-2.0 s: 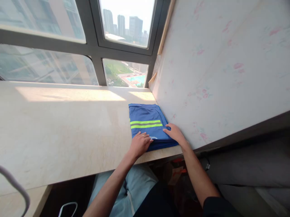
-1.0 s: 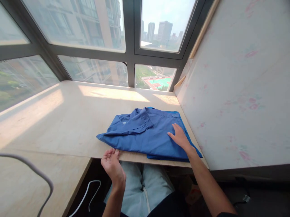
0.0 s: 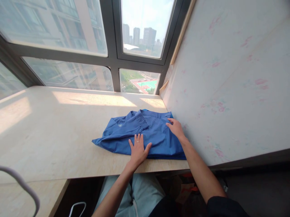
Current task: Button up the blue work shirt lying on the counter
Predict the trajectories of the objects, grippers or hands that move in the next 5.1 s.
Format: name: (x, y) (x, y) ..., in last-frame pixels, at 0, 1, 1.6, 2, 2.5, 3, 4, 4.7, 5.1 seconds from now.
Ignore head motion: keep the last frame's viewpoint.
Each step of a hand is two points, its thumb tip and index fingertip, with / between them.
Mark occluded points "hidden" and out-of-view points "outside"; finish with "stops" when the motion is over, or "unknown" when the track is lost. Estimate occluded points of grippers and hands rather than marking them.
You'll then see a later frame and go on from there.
blue collared work shirt: (141, 134) (133, 146) (131, 147) (130, 139) (128, 113) (129, 118) (128, 121) (125, 126) (125, 124)
left hand: (149, 144)/(142, 135) (106, 159)/(112, 155) (101, 160)/(109, 155) unknown
right hand: (167, 123)/(166, 119) (144, 159)/(148, 162) (141, 132)/(136, 127) (145, 110)/(144, 112) (143, 87)/(142, 86) (126, 152)/(126, 141) (134, 148)/(131, 148) (135, 149)/(137, 149) (132, 151)/(134, 149)

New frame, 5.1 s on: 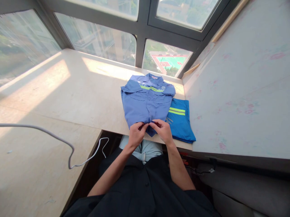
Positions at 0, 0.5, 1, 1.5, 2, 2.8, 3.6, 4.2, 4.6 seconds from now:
left hand: (148, 124)/(147, 130) (151, 124)/(150, 127) (150, 122)/(149, 124) (150, 119)/(149, 121) (151, 122)/(146, 130) (148, 118)/(149, 117) (147, 117)/(148, 117) (147, 117)/(149, 119) (147, 117)/(147, 120)
right hand: (150, 124)/(150, 123) (153, 122)/(150, 120) (153, 123)/(151, 123) (152, 123)/(151, 123) (153, 119)/(153, 122) (153, 118)/(152, 111) (152, 119)/(148, 115) (151, 119)/(149, 117) (149, 122)/(147, 119)

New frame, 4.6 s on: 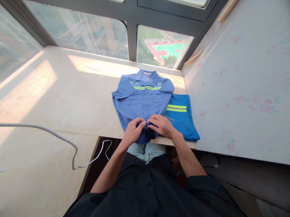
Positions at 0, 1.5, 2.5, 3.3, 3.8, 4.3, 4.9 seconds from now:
blue collared work shirt: (144, 104) (143, 106) (142, 106) (142, 106) (142, 106) (141, 107) (140, 109)
left hand: (145, 122)/(146, 125) (148, 128)/(149, 124) (147, 128)/(150, 123) (144, 128)/(148, 124) (143, 127)/(147, 122) (137, 126)/(139, 123) (136, 129)/(134, 126)
right hand: (148, 126)/(146, 123) (150, 126)/(147, 125) (150, 124)/(149, 126) (148, 128)/(147, 126) (148, 126)/(145, 125) (156, 119)/(154, 119) (162, 128)/(156, 122)

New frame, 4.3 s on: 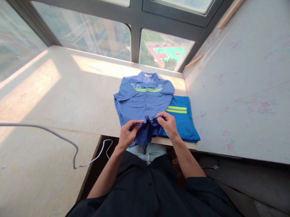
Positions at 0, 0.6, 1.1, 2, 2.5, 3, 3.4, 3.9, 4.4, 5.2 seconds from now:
left hand: (140, 125)/(142, 122) (139, 128)/(136, 126) (144, 132)/(142, 127) (148, 124)/(150, 124) (148, 122)/(150, 125) (148, 124)/(149, 124) (148, 124)/(150, 124) (149, 123)/(150, 126) (149, 123)/(148, 126) (147, 125)/(150, 126)
right hand: (158, 119)/(157, 118) (163, 128)/(158, 122) (147, 129)/(146, 129) (155, 121)/(153, 120) (155, 122)/(151, 122) (151, 123)/(149, 123) (153, 123)/(151, 124) (153, 124)/(153, 126) (152, 122)/(150, 121) (154, 122)/(152, 123)

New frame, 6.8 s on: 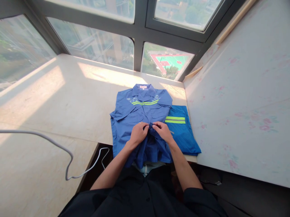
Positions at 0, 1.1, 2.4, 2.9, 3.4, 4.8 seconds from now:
left hand: (148, 126)/(149, 126) (149, 126)/(150, 126) (131, 129)/(134, 125) (145, 122)/(145, 121) (148, 118)/(147, 117) (149, 116)/(147, 121)
right hand: (153, 125)/(151, 124) (153, 126)/(151, 128) (165, 129)/(163, 129) (150, 122)/(147, 121) (150, 117)/(149, 117) (151, 117)/(149, 116)

